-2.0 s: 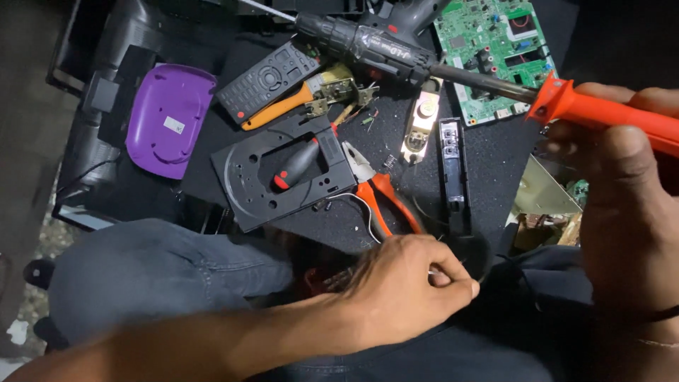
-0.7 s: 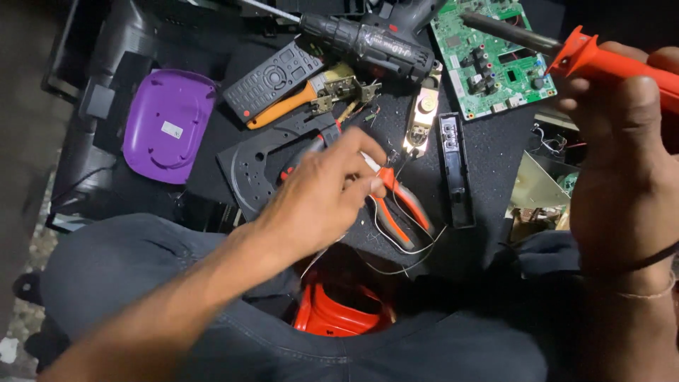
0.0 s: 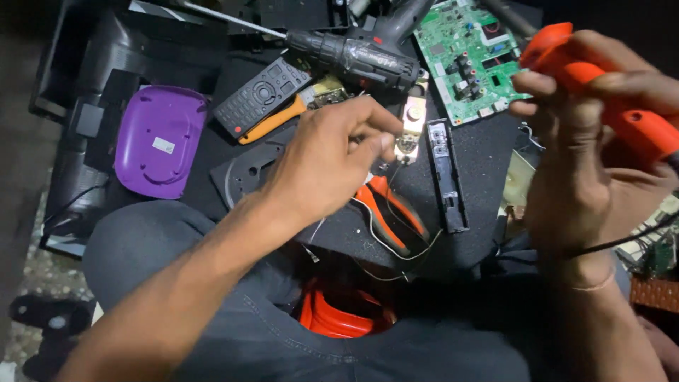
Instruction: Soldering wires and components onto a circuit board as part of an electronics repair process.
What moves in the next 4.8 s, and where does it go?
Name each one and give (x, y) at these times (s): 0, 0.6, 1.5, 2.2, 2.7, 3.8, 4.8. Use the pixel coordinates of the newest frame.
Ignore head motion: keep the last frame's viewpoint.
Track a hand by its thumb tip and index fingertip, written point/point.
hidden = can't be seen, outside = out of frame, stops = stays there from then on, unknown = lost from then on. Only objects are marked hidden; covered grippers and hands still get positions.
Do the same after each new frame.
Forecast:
orange soldering iron: (568, 69) (564, 65) (578, 91) (635, 131) (627, 131) (521, 132) (487, 153)
thin white wire: (379, 237) (372, 237) (374, 242) (383, 248) (405, 239) (385, 234) (402, 229)
left hand: (382, 140)/(397, 136) (338, 169)/(371, 158) (334, 197)/(345, 209) (338, 207)/(344, 222) (377, 216)/(354, 221) (423, 174)/(436, 154) (435, 180)/(438, 166)
right hand: (587, 93)/(598, 83) (582, 107)/(586, 84) (618, 136)/(608, 106) (677, 178)/(649, 121) (675, 166)/(658, 134) (493, 180)/(550, 149) (453, 171)/(490, 165)

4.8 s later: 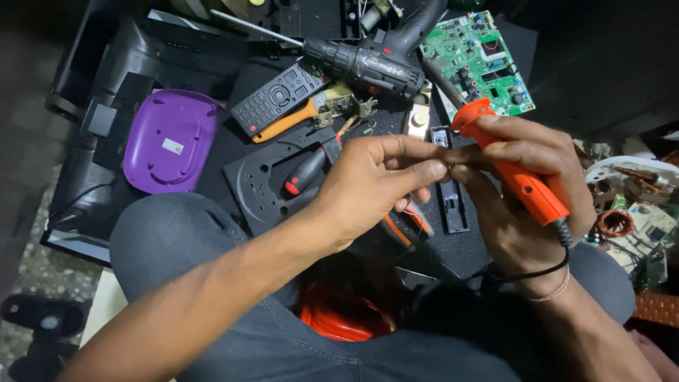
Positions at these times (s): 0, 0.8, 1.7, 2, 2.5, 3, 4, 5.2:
orange soldering iron: (491, 142) (508, 132) (509, 128) (482, 150) (522, 130) (480, 150) (484, 147) (511, 135)
thin white wire: (412, 215) (406, 212) (402, 216) (406, 218) (403, 218) (406, 219) (393, 219) (377, 221)
left hand: (442, 171)/(444, 160) (438, 167)/(435, 175) (430, 171)/(428, 182) (437, 180)/(411, 201) (433, 180)/(428, 191) (434, 180)/(415, 202) (449, 182)/(444, 197) (396, 154)/(397, 162)
right hand: (460, 160)/(494, 152) (466, 175)/(504, 140) (476, 167)/(504, 137) (457, 181)/(466, 170) (487, 144)/(517, 135) (453, 174)/(474, 157) (465, 167)/(479, 152) (513, 142)/(519, 123)

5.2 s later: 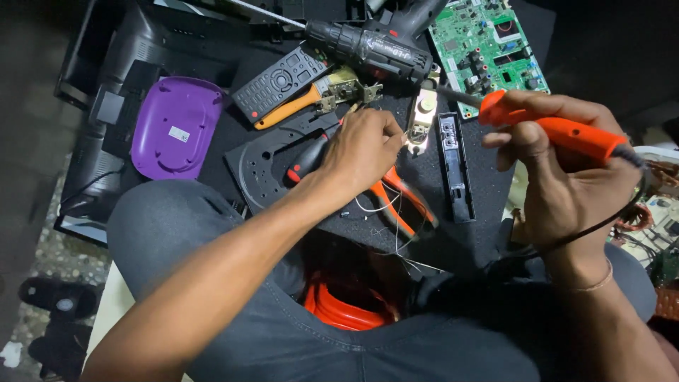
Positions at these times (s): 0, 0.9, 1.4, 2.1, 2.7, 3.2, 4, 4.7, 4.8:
orange soldering iron: (522, 117) (504, 133) (495, 138) (485, 140) (495, 134) (501, 130) (521, 125) stops
thin white wire: (380, 209) (381, 211) (381, 212) (387, 214) (388, 215) (402, 225) (403, 240) (415, 235) (409, 233)
left hand: (401, 140)/(401, 148) (386, 146)/(400, 150) (390, 142)/(400, 145) (394, 144)/(397, 149) (386, 156)/(387, 173) (421, 168)/(429, 162) (404, 173)/(411, 161) (414, 166)/(416, 186) (412, 160)/(417, 187)
right hand: (523, 123)/(531, 104) (510, 128)/(509, 118) (501, 133)/(502, 126) (488, 135)/(493, 127) (499, 129)/(505, 121) (505, 127)/(514, 118) (527, 124)/(536, 114) stops

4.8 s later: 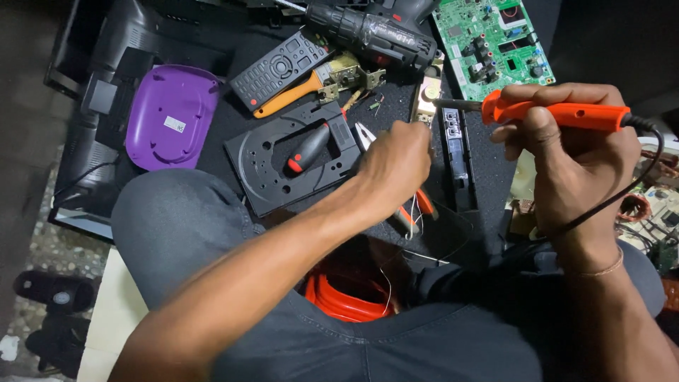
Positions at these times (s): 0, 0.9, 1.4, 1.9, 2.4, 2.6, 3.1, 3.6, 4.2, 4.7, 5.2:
orange soldering iron: (527, 110) (521, 113) (502, 123) (492, 124) (486, 125) (486, 125) (490, 124) (487, 125) stops
thin white wire: (412, 223) (393, 218) (391, 213) (395, 210) stops
left hand: (415, 149)/(420, 176) (397, 136)/(404, 133) (387, 126)/(400, 136) (381, 133)/(397, 139) (381, 134)/(396, 146) (379, 132)/(390, 147) (385, 135)/(396, 138) (385, 135)/(395, 143) (389, 131)/(398, 139) (391, 130)/(399, 139) (394, 126)/(399, 133)
right hand: (534, 111)/(542, 99) (530, 110)/(535, 99) (509, 117)/(515, 107) (497, 123)/(507, 113) (487, 125)/(499, 113) (490, 127)/(502, 114) (489, 124)/(505, 109) (485, 126)/(501, 113) stops

